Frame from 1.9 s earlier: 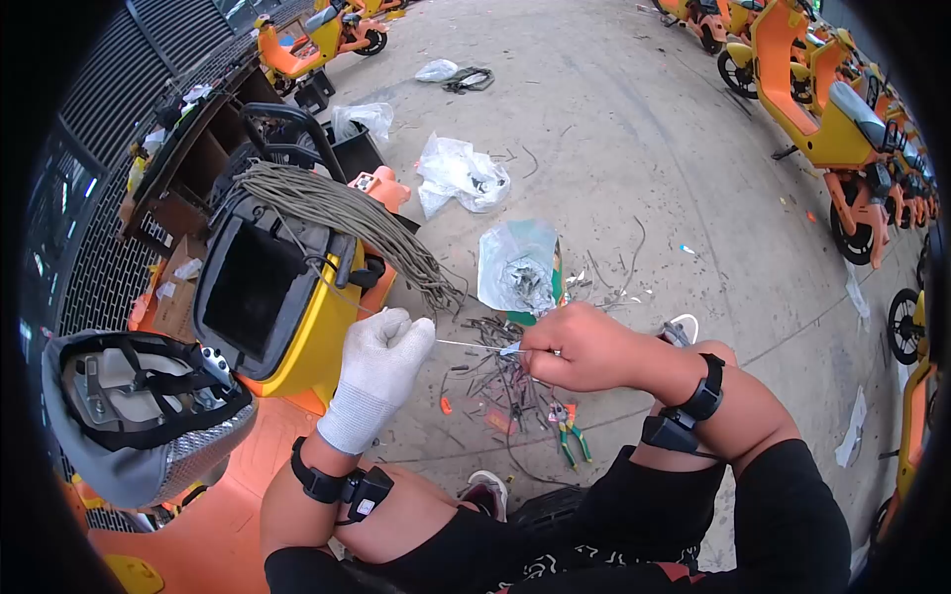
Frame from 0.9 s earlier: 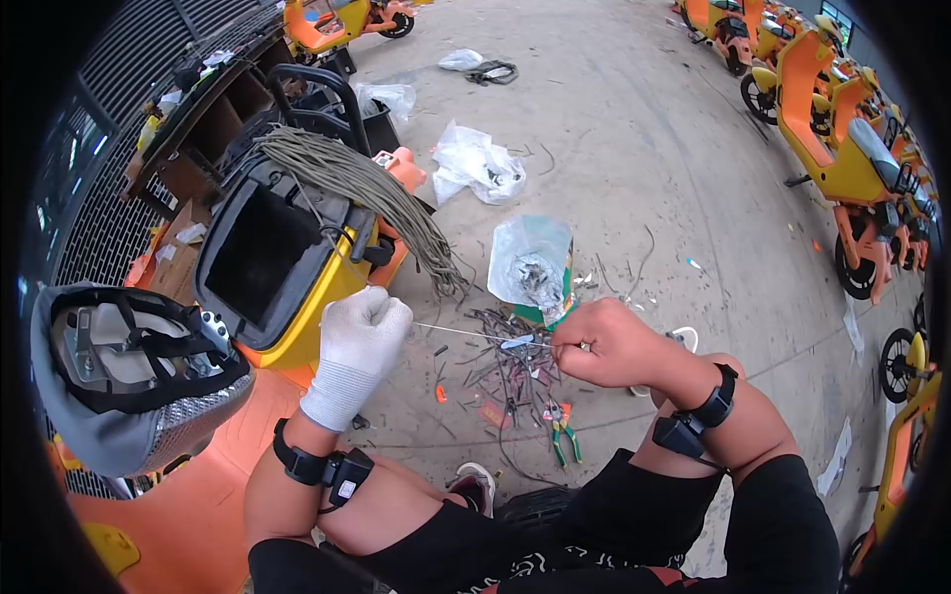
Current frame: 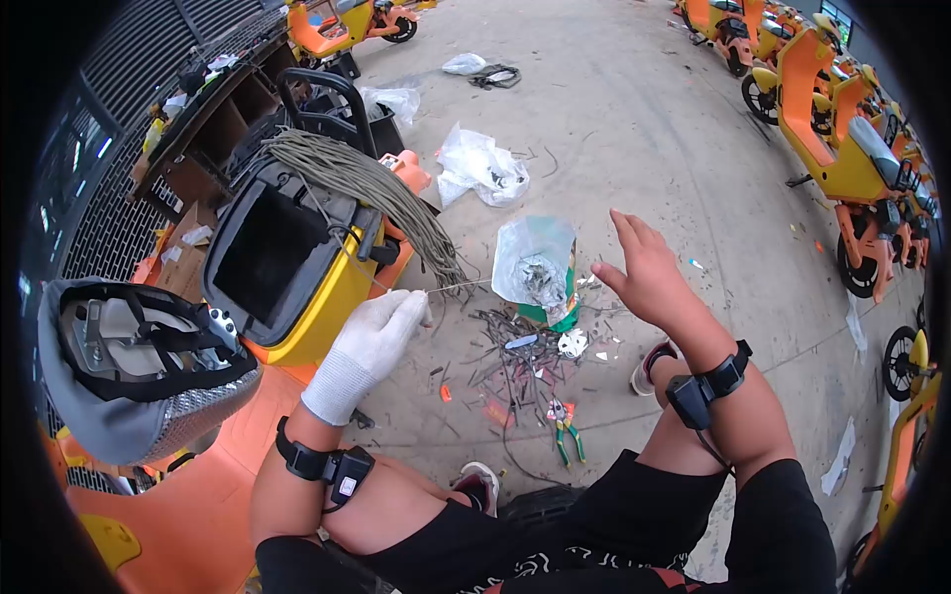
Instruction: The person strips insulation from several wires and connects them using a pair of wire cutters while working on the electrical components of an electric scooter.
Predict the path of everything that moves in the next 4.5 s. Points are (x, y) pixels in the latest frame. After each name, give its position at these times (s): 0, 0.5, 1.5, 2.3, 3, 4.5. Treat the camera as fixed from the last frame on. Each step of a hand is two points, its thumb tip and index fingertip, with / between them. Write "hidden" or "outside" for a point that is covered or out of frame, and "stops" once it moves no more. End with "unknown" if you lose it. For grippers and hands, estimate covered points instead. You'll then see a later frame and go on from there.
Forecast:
thin gray cable with stripped end: (453, 287) (492, 333) (485, 319) (464, 326) (457, 321) (507, 288)
left hand: (423, 298)/(418, 323) (488, 327)/(497, 348) (463, 327)/(454, 358) (434, 335)/(426, 361) (434, 321)/(440, 347) (484, 300)/(502, 309)
right hand: (603, 265)/(613, 216) (506, 362)/(494, 333) (552, 313)/(550, 304) (604, 289)/(606, 287) (607, 256)/(609, 256) (535, 244)/(506, 250)

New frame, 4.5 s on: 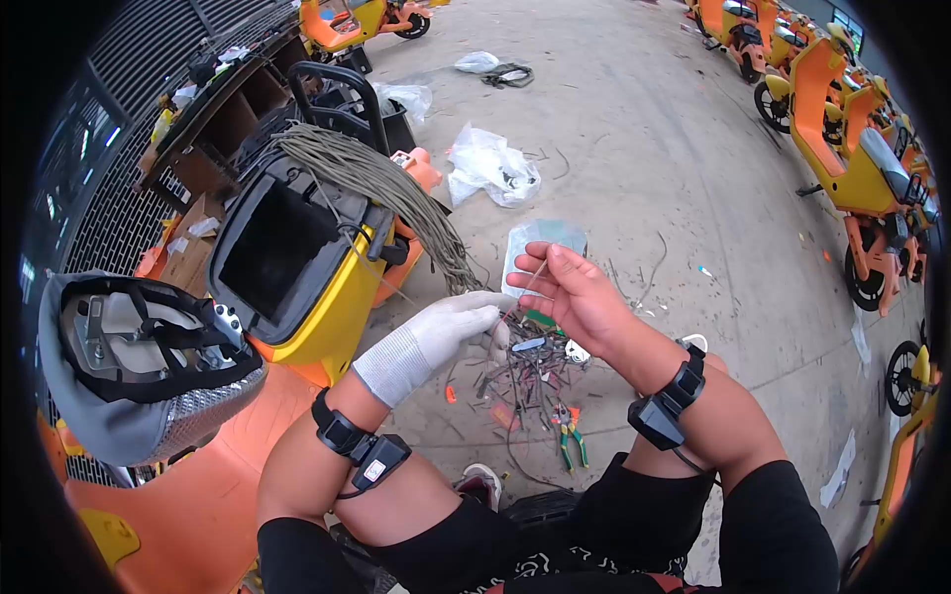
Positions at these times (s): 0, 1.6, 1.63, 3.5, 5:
thin gray cable with stripped end: (522, 293) (485, 293) (486, 293) (485, 307) (421, 286)
left hand: (498, 304)/(515, 313) (461, 309)/(466, 320) (461, 308)/(466, 318) (464, 324)/(469, 340) (406, 300)/(425, 315)
right hand: (552, 249)/(522, 254) (620, 213)/(605, 221) (619, 216)/(605, 223) (557, 271)/(553, 265) (562, 440)/(570, 438)

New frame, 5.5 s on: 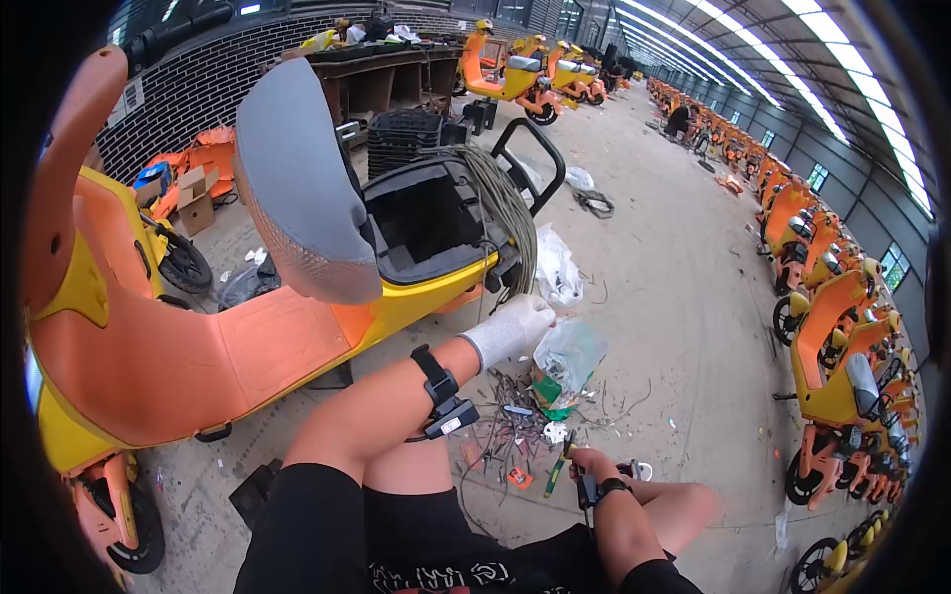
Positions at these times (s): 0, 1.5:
thin gray cable with stripped end: (562, 316) (498, 460)
wire cutters with green and yellow handles: (560, 462) (532, 484)
left hand: (551, 317)/(548, 325) (488, 457)/(495, 463)
right hand: (568, 452)/(569, 461) (533, 518)/(520, 511)

